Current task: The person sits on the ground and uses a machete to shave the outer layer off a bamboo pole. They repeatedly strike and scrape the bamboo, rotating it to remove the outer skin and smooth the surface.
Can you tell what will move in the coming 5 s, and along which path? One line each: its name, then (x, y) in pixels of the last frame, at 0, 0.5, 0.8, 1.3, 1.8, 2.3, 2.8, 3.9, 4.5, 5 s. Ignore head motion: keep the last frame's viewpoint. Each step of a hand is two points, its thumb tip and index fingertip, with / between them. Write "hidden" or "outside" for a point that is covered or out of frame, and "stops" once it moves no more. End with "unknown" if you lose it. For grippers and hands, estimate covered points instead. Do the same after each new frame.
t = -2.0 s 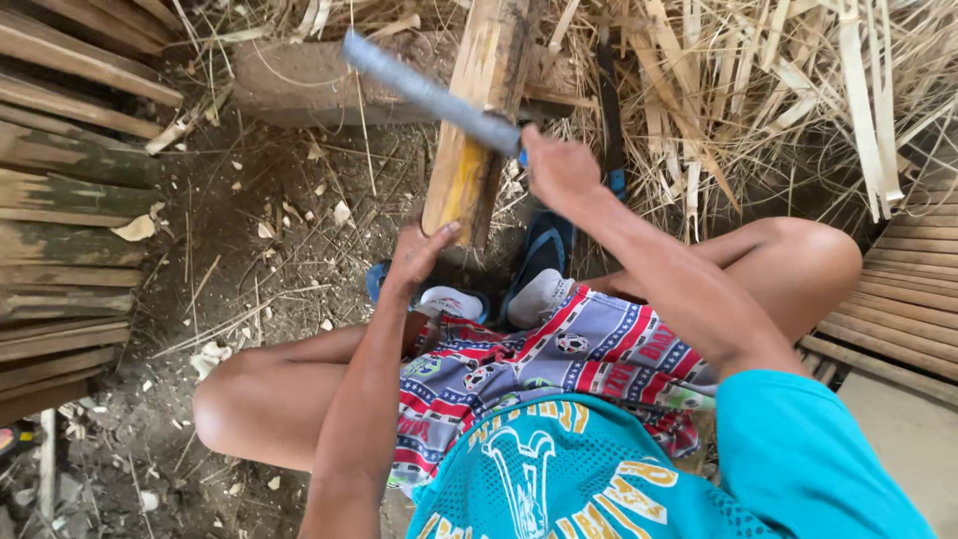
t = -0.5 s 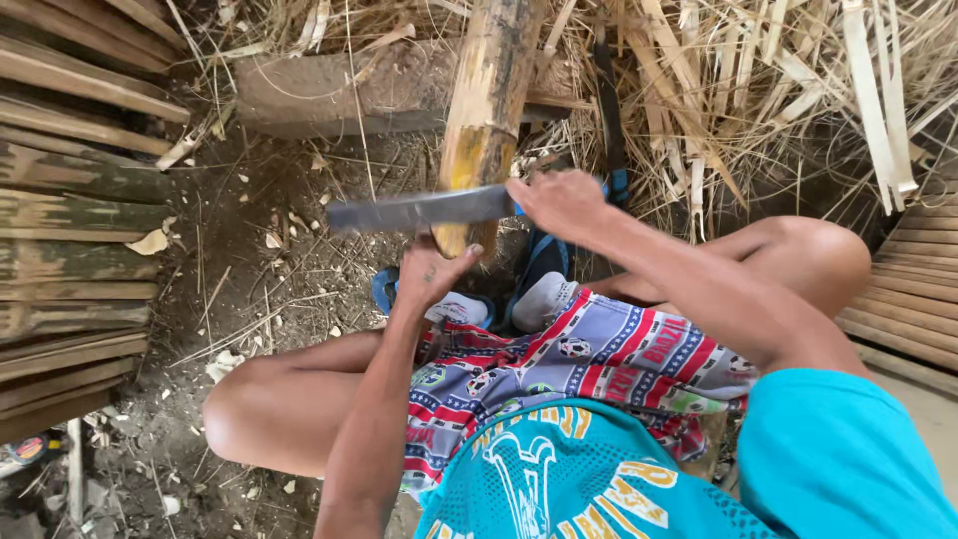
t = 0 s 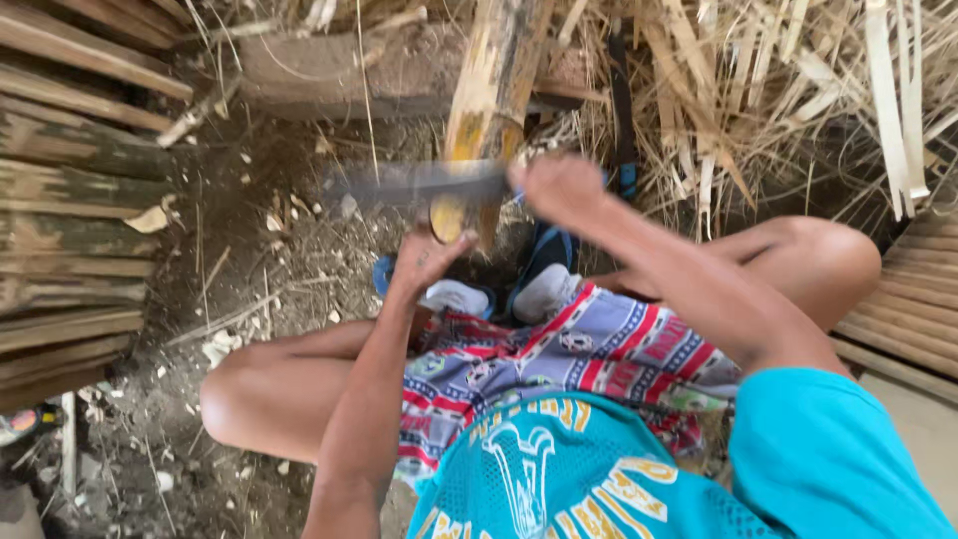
machete with blue handle: (442, 183) (501, 39) (436, 134) (479, 41) (439, 173) (500, 38) (438, 135) (526, 29) (431, 138) (437, 103)
left hand: (474, 239)/(456, 225) (472, 234)/(443, 211) (458, 230)/(446, 212) (461, 232)/(443, 211) (453, 221)/(440, 197) (480, 248)/(419, 196) (482, 238)/(434, 206) (467, 240)/(438, 205) (461, 233)/(450, 217) (454, 230)/(447, 226)
right hand: (534, 173)/(540, 177) (570, 101)/(569, 90) (532, 170)/(528, 162) (564, 106)/(561, 102) (537, 153)/(538, 156) (567, 133)/(572, 115) (525, 173)/(528, 169) (583, 99)/(584, 86) (533, 156)/(532, 157) (526, 158)/(521, 147)

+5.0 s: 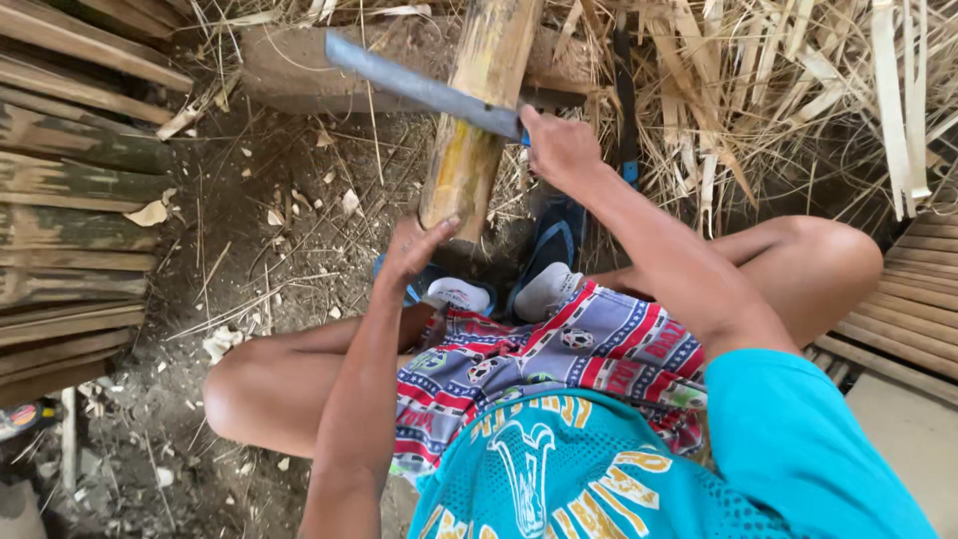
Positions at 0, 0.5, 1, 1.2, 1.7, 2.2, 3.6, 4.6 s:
machete with blue handle: (440, 97) (487, 45) (490, 35) (512, 21) (526, 9) (377, 33) outside (365, 30)
thick bamboo pole: (481, 102) (483, 104) (492, 88) (505, 76) (509, 64) (351, 103) (338, 170) (335, 187)
left hand: (455, 225)/(447, 221) (455, 227)/(444, 209) (472, 220)/(434, 182) (502, 141)/(451, 103) (531, 105)/(499, 93) (370, 192)/(295, 113) (342, 312)/(275, 261) (350, 284)/(283, 246)
right hand: (528, 154)/(523, 143) (576, 111)/(569, 100) (567, 112)/(575, 102) (569, 120)/(579, 101) (581, 104)/(596, 80) (466, 117)/(475, 84) (484, 6)/outside (438, 86)/(455, 68)

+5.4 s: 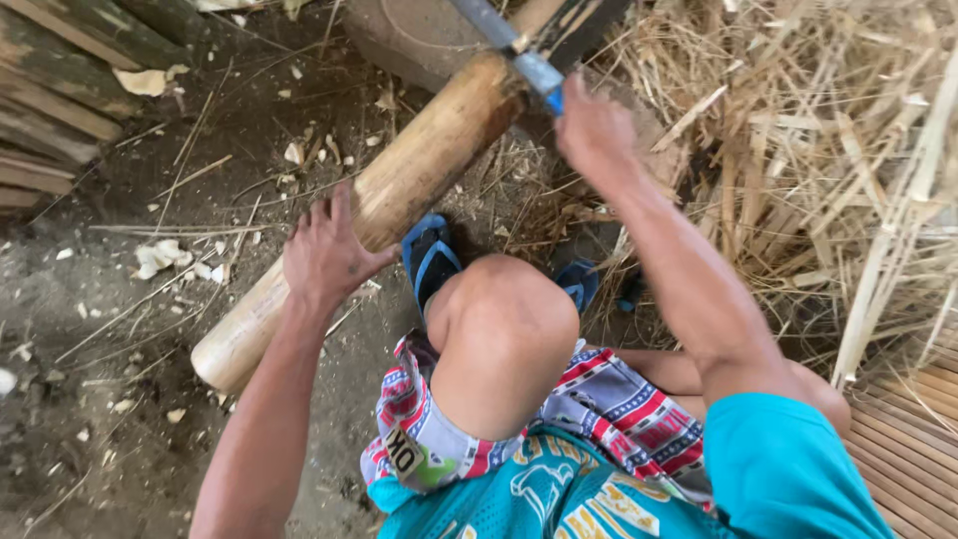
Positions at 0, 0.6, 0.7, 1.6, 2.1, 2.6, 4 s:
machete with blue handle: (503, 36) (614, 33) (580, 55) (429, 138) (431, 155) (414, 182) (604, 34)
thick bamboo pole: (428, 159) (441, 158) (445, 163) stops
left hand: (396, 259)/(338, 187) (401, 262)/(350, 198) (400, 262)/(352, 191) (416, 264)/(366, 201) (416, 265)/(362, 198) stops
right hand: (563, 114)/(571, 94) (630, 116)/(650, 109) (608, 130)/(631, 115) (499, 192)/(528, 176) (508, 188)/(533, 167) (487, 217)/(514, 192) (597, 108)/(615, 115)

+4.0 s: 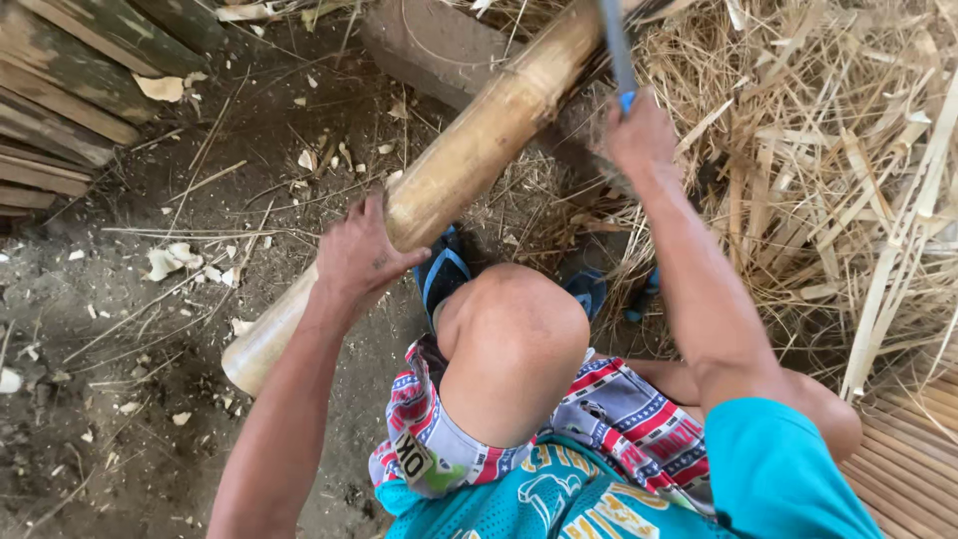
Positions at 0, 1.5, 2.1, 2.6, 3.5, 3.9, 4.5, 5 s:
machete with blue handle: (615, 36) (501, 83) (523, 69) (494, 78) (518, 77) (602, 47) (575, 54) (592, 50)
left hand: (425, 258)/(373, 190) (431, 261)/(379, 195) (428, 258)/(375, 195) (431, 254)/(378, 198) (441, 264)/(386, 197) (448, 260)/(393, 198) (424, 257)/(376, 181) (429, 257)/(384, 180)
right hand: (608, 109)/(625, 116) (554, 152)/(560, 162) (593, 136)/(598, 132) (551, 155)/(561, 153) (575, 147)/(582, 130) (632, 130)/(634, 119) (594, 142)/(615, 123) (612, 124)/(616, 117)

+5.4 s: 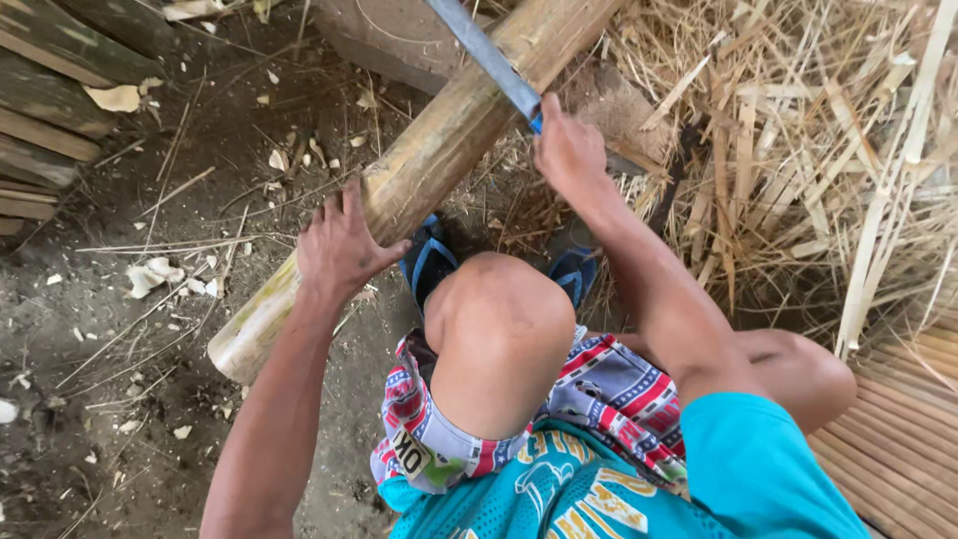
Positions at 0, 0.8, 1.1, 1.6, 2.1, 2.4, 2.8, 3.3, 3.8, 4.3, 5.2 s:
machete with blue handle: (486, 55) (412, 162) (423, 103) (422, 152) (524, 52) (410, 176) (442, 119) (420, 151) (497, 56) (504, 59) (565, 62)
thick bamboo pole: (437, 150) (441, 143) (439, 144) (436, 148) (447, 146) (456, 150) (456, 152) (455, 148) (445, 156) (455, 152) (470, 162)
left hand: (407, 251)/(349, 176) (411, 245)/(352, 176) (411, 247)/(351, 182) (409, 246)/(352, 201) (417, 254)/(357, 181) (417, 248)/(366, 194) (421, 249)/(368, 194) (417, 248)/(367, 191) (417, 244)/(365, 189) (416, 244)/(368, 188) (420, 264)/(387, 189)
right hand: (532, 142)/(535, 133) (510, 178)/(506, 159) (526, 165)/(520, 145) (522, 164)/(524, 163) (571, 138)/(582, 120) (515, 188)/(522, 188) (541, 179)/(535, 148) (527, 177)/(522, 162) (583, 138)/(583, 113) (564, 141)/(572, 122) (594, 165)/(612, 141)

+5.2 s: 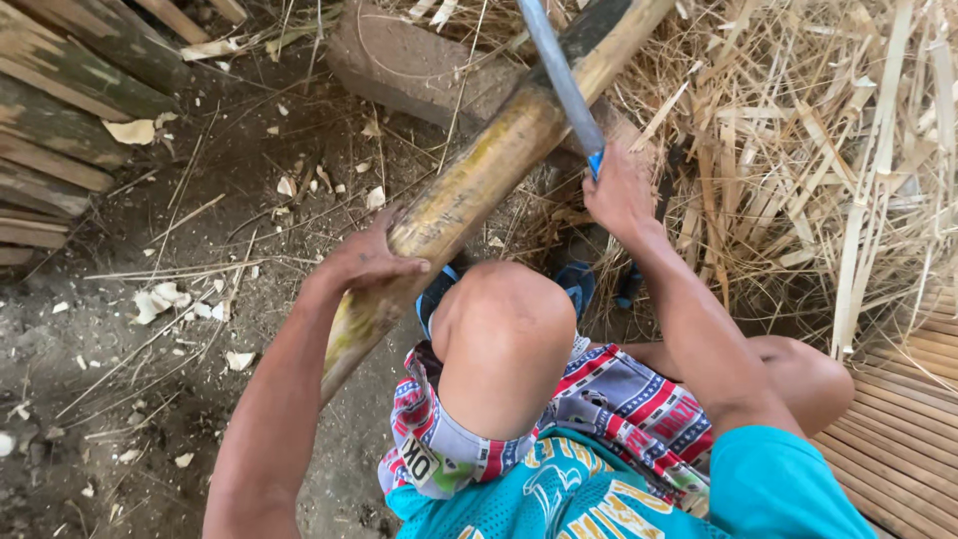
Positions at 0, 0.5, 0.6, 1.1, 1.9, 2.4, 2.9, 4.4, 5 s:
machete with blue handle: (561, 81) (410, 193) (474, 84) (608, 40) (587, 42) (513, 71) (518, 73) (577, 62) (457, 170)
thick bamboo pole: (474, 174) (457, 170) (450, 176) (463, 166) (457, 161) (455, 160) (448, 161) (464, 180) (471, 181)
left hand: (428, 270)/(395, 201) (425, 258)/(374, 200) (423, 258)/(373, 198) (424, 259)/(377, 193) (417, 252)/(369, 190) (415, 249)/(370, 196) (415, 246)/(372, 193) (445, 265)/(390, 195) (450, 267)/(397, 202)
right hand: (590, 175)/(607, 153) (510, 202)/(514, 194) (550, 155)/(557, 156) (611, 113)/(627, 93) (591, 114)/(601, 104) (553, 147)/(559, 138) (569, 156)/(576, 137) (607, 128)/(613, 109) (563, 179)/(558, 174)

